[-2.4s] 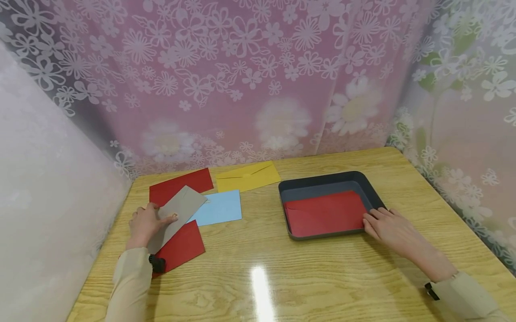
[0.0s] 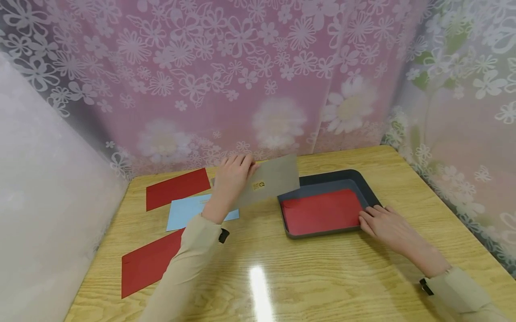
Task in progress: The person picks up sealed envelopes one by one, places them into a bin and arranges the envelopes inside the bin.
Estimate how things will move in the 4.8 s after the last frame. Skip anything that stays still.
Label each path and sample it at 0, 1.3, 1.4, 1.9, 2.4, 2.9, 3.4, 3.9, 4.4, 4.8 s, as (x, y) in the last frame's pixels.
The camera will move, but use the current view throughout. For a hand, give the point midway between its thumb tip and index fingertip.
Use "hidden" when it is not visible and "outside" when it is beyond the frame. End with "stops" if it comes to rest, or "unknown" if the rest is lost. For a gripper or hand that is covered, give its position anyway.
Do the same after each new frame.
gray envelope with gold seal: (258, 182) (324, 210) stops
red envelope: (154, 261) (154, 261) (154, 261) (154, 261) (154, 261) (154, 261) (154, 261) (165, 255) (172, 258) (175, 247)
left hand: (261, 165) (321, 193) (320, 195) (304, 182) (254, 184) (204, 201) (172, 230) (170, 251) (175, 252) (176, 230)

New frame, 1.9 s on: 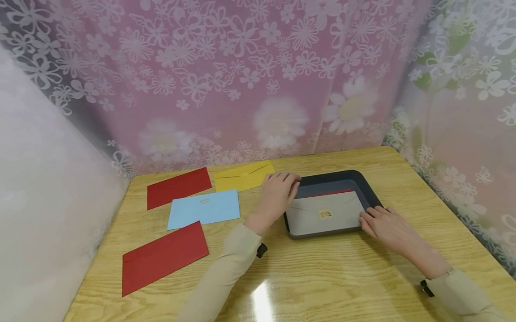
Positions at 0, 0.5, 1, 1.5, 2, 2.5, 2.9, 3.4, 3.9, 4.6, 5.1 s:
red envelope: (165, 257) (165, 257) (165, 257) (165, 257) (167, 253) (173, 256) (176, 245) (188, 231) (217, 213) (275, 191) (319, 179)
left hand: (305, 182) (256, 183) (205, 201) (173, 229) (170, 249) (176, 250) (177, 229) (191, 213) (221, 197) (278, 174) (313, 163)

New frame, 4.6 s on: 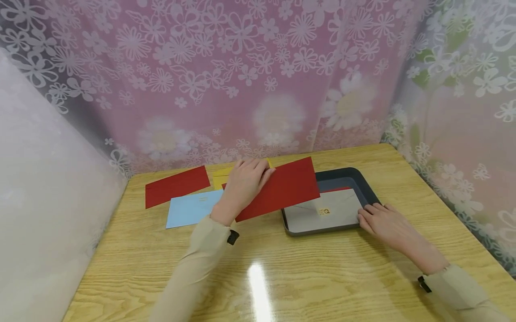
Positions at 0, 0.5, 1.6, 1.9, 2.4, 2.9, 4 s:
red envelope: (274, 189) (318, 176) (323, 210) (322, 215) stops
left hand: (276, 172) (312, 160) (319, 196) (305, 184) (248, 177) (210, 192) (213, 201)

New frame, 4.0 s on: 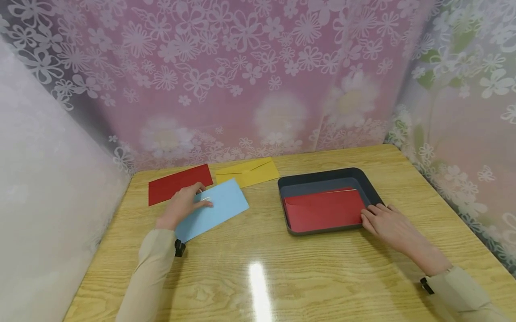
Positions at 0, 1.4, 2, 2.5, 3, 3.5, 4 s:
light blue envelope: (211, 210) (275, 181) (328, 183) (328, 204) (328, 210) stops
left hand: (215, 199) (281, 165) (328, 167) (333, 186) (324, 193) (300, 172) (262, 180)

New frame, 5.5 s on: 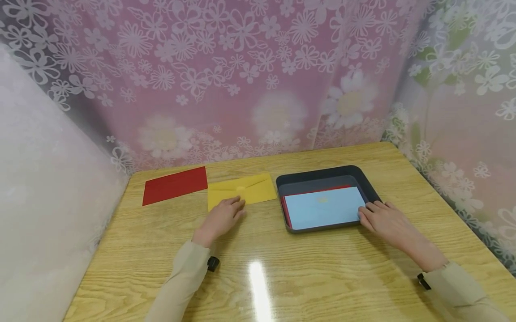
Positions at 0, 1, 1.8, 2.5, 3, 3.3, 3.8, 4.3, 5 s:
yellow envelope: (241, 191) (240, 209) (241, 213) (241, 219) (240, 213) (238, 202) (247, 189) (291, 175) (326, 190)
left hand: (251, 207) (248, 226) (244, 209) (244, 207) (243, 201) (243, 190) (252, 177) (293, 164) (328, 176)

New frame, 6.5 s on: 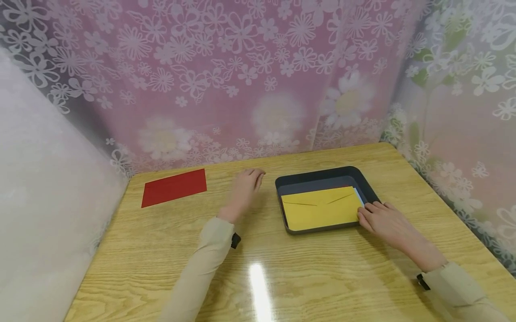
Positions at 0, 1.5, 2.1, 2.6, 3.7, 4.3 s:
red envelope: (174, 187) (181, 189) (193, 193) (203, 199) (228, 210) (234, 217)
left hand: (270, 174) (216, 194) (230, 201) (241, 209) (267, 224) (275, 231)

